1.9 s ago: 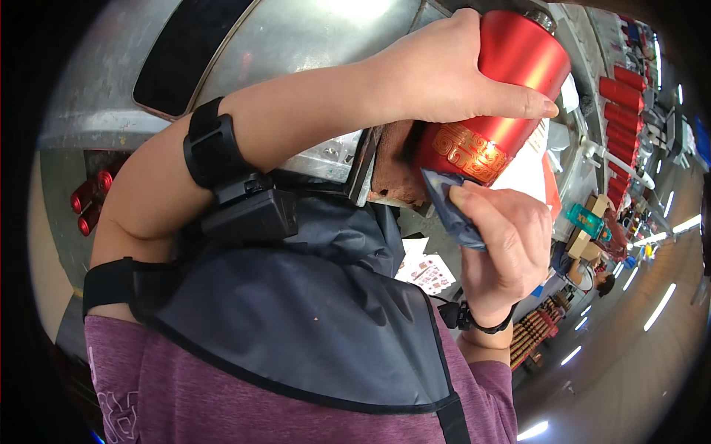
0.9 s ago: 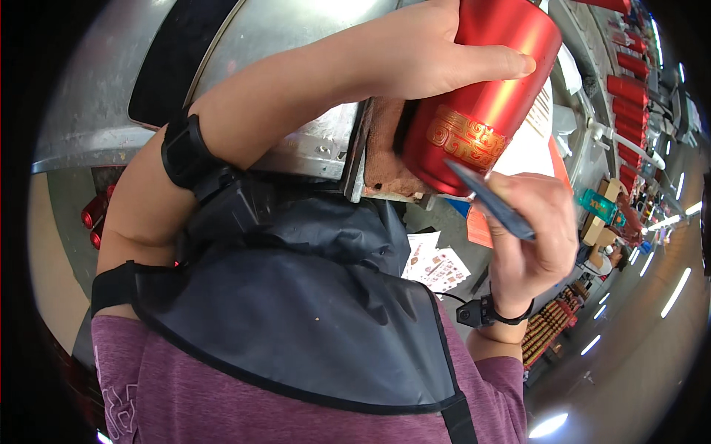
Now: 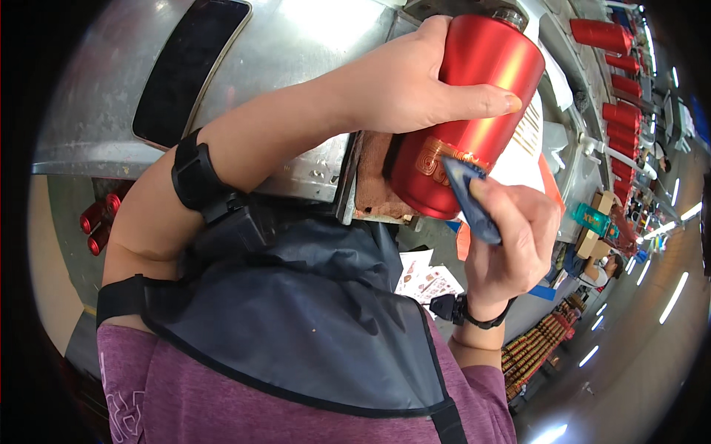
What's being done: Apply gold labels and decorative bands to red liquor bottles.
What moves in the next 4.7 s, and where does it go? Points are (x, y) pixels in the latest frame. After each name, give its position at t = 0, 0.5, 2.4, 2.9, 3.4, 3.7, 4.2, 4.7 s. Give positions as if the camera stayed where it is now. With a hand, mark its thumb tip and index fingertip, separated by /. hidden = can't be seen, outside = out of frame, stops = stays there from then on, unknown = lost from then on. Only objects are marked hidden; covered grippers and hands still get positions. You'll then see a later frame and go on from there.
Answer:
red liquor bottle with gold labels: (471, 114) (472, 111) (465, 116) (444, 96) (412, 82) (417, 86) (433, 94) (428, 91)
blue squeegee card: (471, 198) (472, 193) (490, 193) (479, 190) (468, 187) (468, 185) (474, 186) (467, 185)
left hand: (511, 109)/(492, 54) (504, 110)/(467, 36) (409, 215)/(503, 118) (384, 182)/(439, 64) (369, 175)/(375, 46) (368, 171)/(400, 49) (380, 186)/(452, 77) (388, 184)/(424, 57)
right hand: (466, 214)/(473, 184) (467, 213)/(473, 175) (483, 192)/(496, 176) (478, 184)/(484, 170) (467, 183)/(472, 168) (466, 183)/(475, 167) (473, 188)/(479, 171) (460, 183)/(471, 170)

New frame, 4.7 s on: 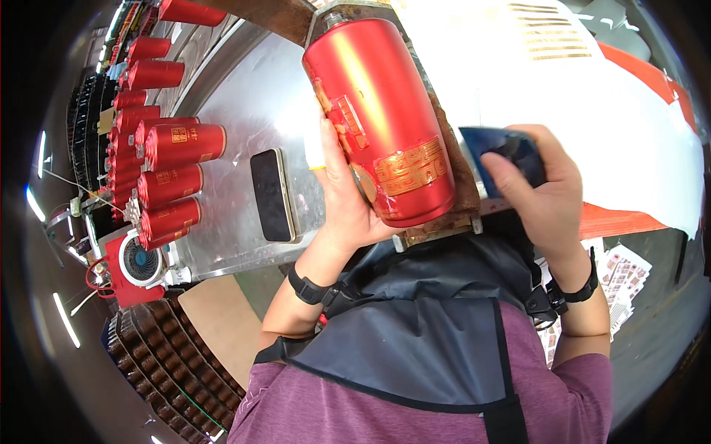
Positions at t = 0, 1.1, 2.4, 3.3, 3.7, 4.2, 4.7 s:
red liquor bottle with gold labels: (380, 120) (401, 116) (411, 107) (404, 108) (407, 105) (410, 104) (418, 106)
blue squeegee card: (502, 160) (444, 190) (461, 184) (448, 202) (454, 162) (472, 168) (478, 166)
left hand: (433, 203)/(333, 117) (442, 198)/(386, 97) (442, 213)/(349, 104) (434, 208)/(350, 107) (434, 204)/(356, 107) (434, 206)/(359, 108) (429, 208)/(361, 110)
right hand: (488, 164)/(498, 141) (468, 208)/(439, 179) (488, 203)/(431, 165) (480, 212)/(420, 180) (487, 181)/(416, 141) (496, 188)/(442, 147) (501, 179)/(445, 147)

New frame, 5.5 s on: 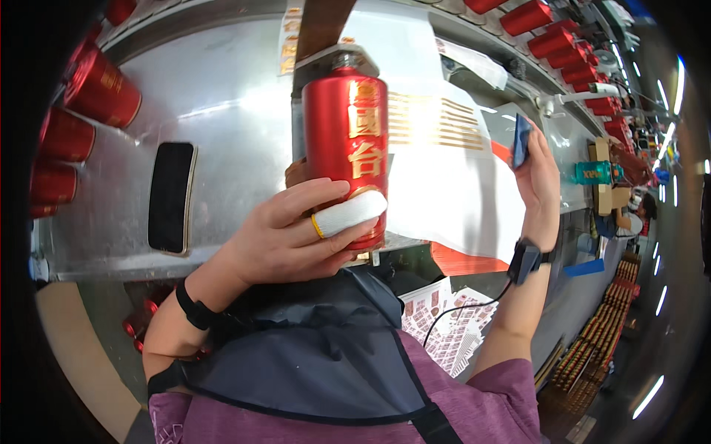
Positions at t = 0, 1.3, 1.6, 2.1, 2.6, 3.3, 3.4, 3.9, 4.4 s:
blue squeegee card: (520, 141) (492, 122) (486, 114) (504, 140) (505, 264) (458, 291) (448, 288) (426, 273) (433, 276)
thin gold decorative band: (433, 99) (433, 99) (444, 94) (431, 86) (455, 162) (387, 219) (378, 224) (364, 221) (365, 223)
left hand: (338, 248)/(366, 232) (319, 236)/(340, 178) (320, 235)/(342, 176) (337, 209)/(345, 131) (414, 196)/(431, 184) (330, 235)/(331, 225) (324, 243)/(324, 234) (320, 243)/(311, 236) (323, 242)/(314, 236)
right hand: (532, 131)/(521, 117) (469, 102)/(473, 100) (469, 93)/(474, 94) (495, 87)/(492, 85) (485, 187)/(487, 163) (418, 251)/(421, 244) (406, 249)/(410, 245) (386, 231)/(396, 232) (396, 235)/(404, 237)

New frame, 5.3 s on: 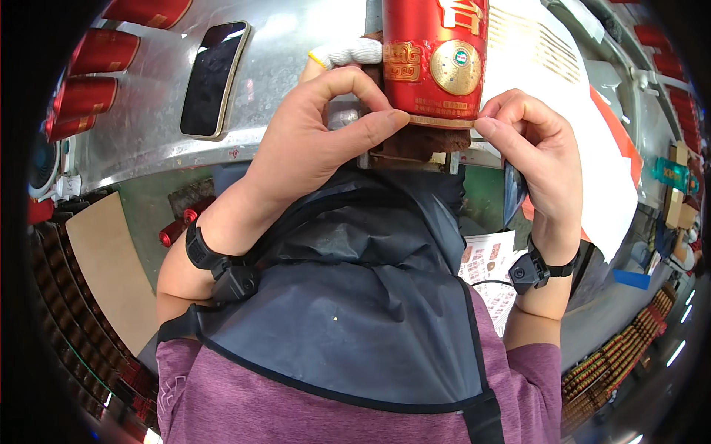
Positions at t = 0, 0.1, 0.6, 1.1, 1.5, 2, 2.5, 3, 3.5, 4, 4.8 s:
blue squeegee card: (512, 193) (511, 192) (511, 188) (509, 187) (510, 191) (512, 181) (517, 181) (518, 181) (517, 176) (483, 161) (439, 144)
thin gold decorative band: (441, 122) (440, 122) (440, 121) (440, 120) (443, 122) (450, 122) (455, 117) (453, 119) (449, 117) (408, 125) (402, 95)
left hand: (401, 123)/(389, 122) (401, 121)/(387, 122) (404, 118)/(388, 119) (403, 119)/(388, 119) (403, 116)/(390, 119) (399, 118)/(387, 120) (397, 113)/(388, 107) (396, 119)/(386, 109) (391, 121)/(385, 108) (384, 126)/(367, 39) (380, 153)/(407, 118)
right hand: (477, 122)/(494, 137) (476, 122)/(492, 136) (476, 118)/(487, 134) (474, 117)/(486, 133) (475, 118)/(491, 135) (480, 122)/(495, 134) (492, 121)/(502, 130) (493, 123)/(504, 127) (491, 123)/(502, 125) (436, 123)/(447, 127) (422, 97)/(432, 100)

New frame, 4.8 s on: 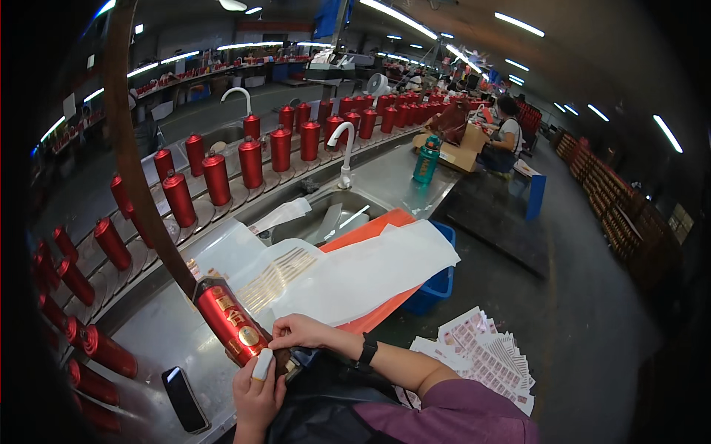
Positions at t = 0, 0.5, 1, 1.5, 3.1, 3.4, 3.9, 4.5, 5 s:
thin gold decorative band: (262, 353) (256, 348) (250, 348) (248, 350) (262, 362) (260, 362) (262, 358) (259, 360) (257, 360)
left hand: (278, 381)/(267, 359) (273, 379)/(259, 359) (259, 383)/(243, 367) (254, 388)/(240, 370) (263, 393)/(257, 375) (260, 393)/(258, 376) (269, 385)/(267, 368) (259, 393)/(255, 375) (257, 393)/(253, 377)
right hand: (271, 347)/(278, 344) (265, 343)/(274, 338) (261, 342)/(271, 336) (261, 342)/(265, 336) (270, 355)/(276, 353) stops

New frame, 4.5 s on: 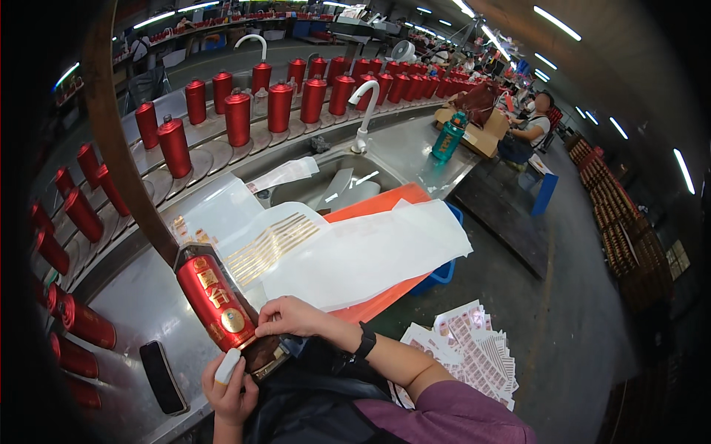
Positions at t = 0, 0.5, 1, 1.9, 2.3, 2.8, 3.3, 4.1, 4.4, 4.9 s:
blue squeegee card: (293, 344) (292, 345) (294, 345) (300, 346) (302, 344) (302, 345) (302, 345) (305, 344) stops
left hand: (244, 379)/(241, 361) (242, 380)/(239, 362) (239, 385)/(233, 366) (259, 370)/(260, 356) (254, 370)/(255, 355) (248, 373)/(251, 357) (266, 360)/(269, 343) (258, 371)/(260, 355) (244, 380)/(245, 365) (243, 382)/(242, 365)

